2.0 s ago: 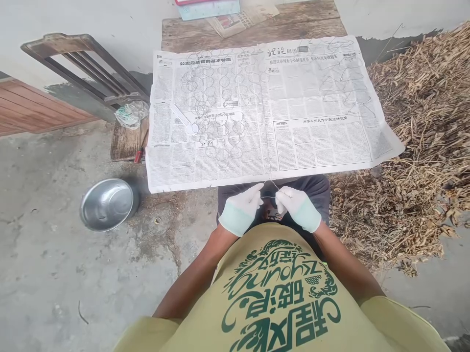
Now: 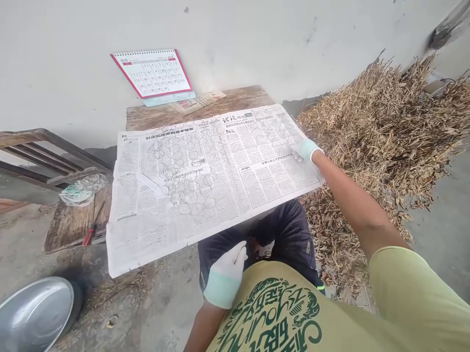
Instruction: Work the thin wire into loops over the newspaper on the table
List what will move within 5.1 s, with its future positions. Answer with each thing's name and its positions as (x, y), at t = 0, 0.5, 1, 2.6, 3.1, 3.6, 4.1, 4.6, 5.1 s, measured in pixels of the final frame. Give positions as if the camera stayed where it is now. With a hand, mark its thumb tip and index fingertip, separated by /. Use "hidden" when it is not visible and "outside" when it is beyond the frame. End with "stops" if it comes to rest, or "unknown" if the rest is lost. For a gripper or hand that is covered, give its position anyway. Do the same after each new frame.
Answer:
thin wire piece: hidden hidden hidden (211, 183) (211, 178) (214, 200) (219, 230) (221, 232) (222, 238)
left hand: (241, 250)/(244, 244) (243, 249)/(247, 243) (240, 257)/(244, 250) (227, 271)/(232, 263) (229, 271)/(234, 265) (203, 245)/(189, 227) (206, 228)/(206, 220) (218, 236)/(222, 237) (221, 241)/(224, 246)
right hand: (290, 148)/(292, 153) (285, 162)/(286, 172) (268, 179)/(273, 189) (215, 179)/(222, 182) (213, 175)/(220, 180) unknown

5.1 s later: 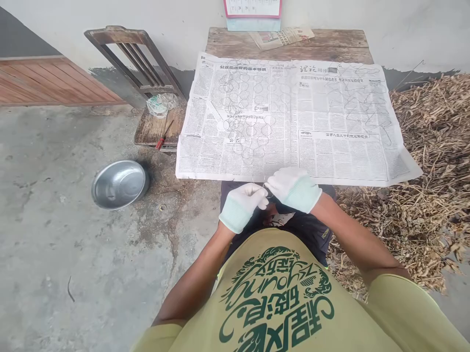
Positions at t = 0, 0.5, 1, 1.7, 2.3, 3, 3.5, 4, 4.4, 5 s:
left hand: (265, 191)/(265, 197) (263, 190)/(263, 196) (265, 194)/(265, 202) (268, 194)/(267, 202) (280, 201)/(270, 205) (275, 214)/(274, 218) (270, 201)/(270, 208) (276, 204)/(271, 209) (277, 205)/(273, 210) (276, 202)/(275, 208)
right hand: (269, 185)/(276, 192) (275, 177)/(274, 186) (279, 177)/(279, 185) (279, 176)/(279, 184) (274, 195)/(272, 192) (276, 194)/(278, 200) (275, 194)/(269, 190) (275, 196)/(270, 192) (279, 188)/(277, 197) (277, 193)/(273, 198)

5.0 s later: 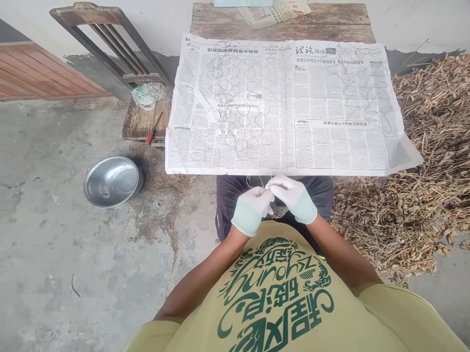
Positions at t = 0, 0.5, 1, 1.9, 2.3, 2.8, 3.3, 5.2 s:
thin wire piece: (256, 181) (268, 184) (268, 185) (267, 193) (265, 194) (265, 181) (259, 186) (259, 190)
left hand: (272, 195)/(271, 201) (255, 180)/(260, 180) (256, 184)/(260, 179) (257, 203)/(261, 203) (246, 203)/(252, 205) (220, 197)/(223, 196) (251, 181)/(256, 183) unknown
right hand: (273, 185)/(269, 191) (275, 185)/(272, 191) (279, 186)/(275, 184) (276, 179)/(275, 181) (279, 178)/(277, 181) (285, 174)/(283, 174) (280, 179)/(277, 177) (273, 183)/(264, 177)

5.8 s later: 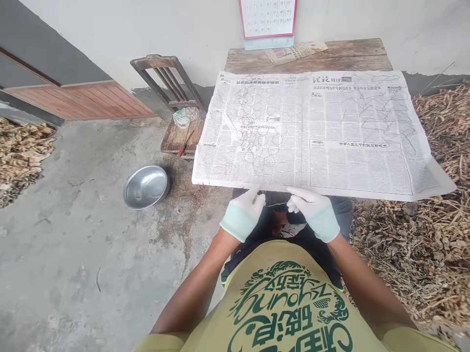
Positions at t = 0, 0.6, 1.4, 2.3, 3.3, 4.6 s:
thin wire piece: (274, 204) (271, 210) (269, 211) (269, 208) (272, 207) (309, 202)
left hand: (261, 195)/(263, 186) (260, 194)/(265, 190) (255, 199)/(255, 190) (265, 209)/(261, 222) (263, 211)/(266, 207) (293, 207)/(292, 202)
right hand: (293, 198)/(285, 189) (286, 207)/(278, 199) (291, 203)/(283, 194) (289, 200)/(282, 193) (291, 202)/(283, 195) (339, 197)/(329, 194)

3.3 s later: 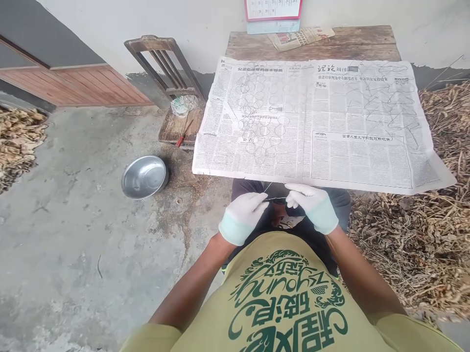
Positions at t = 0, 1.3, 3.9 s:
thin wire piece: (273, 198) (310, 194) (318, 91)
left hand: (264, 202)/(267, 198) (294, 198)/(293, 194) (260, 207)/(264, 205)
right hand: (292, 193)/(284, 187) (340, 190)/(330, 186) (319, 109)/(320, 112)

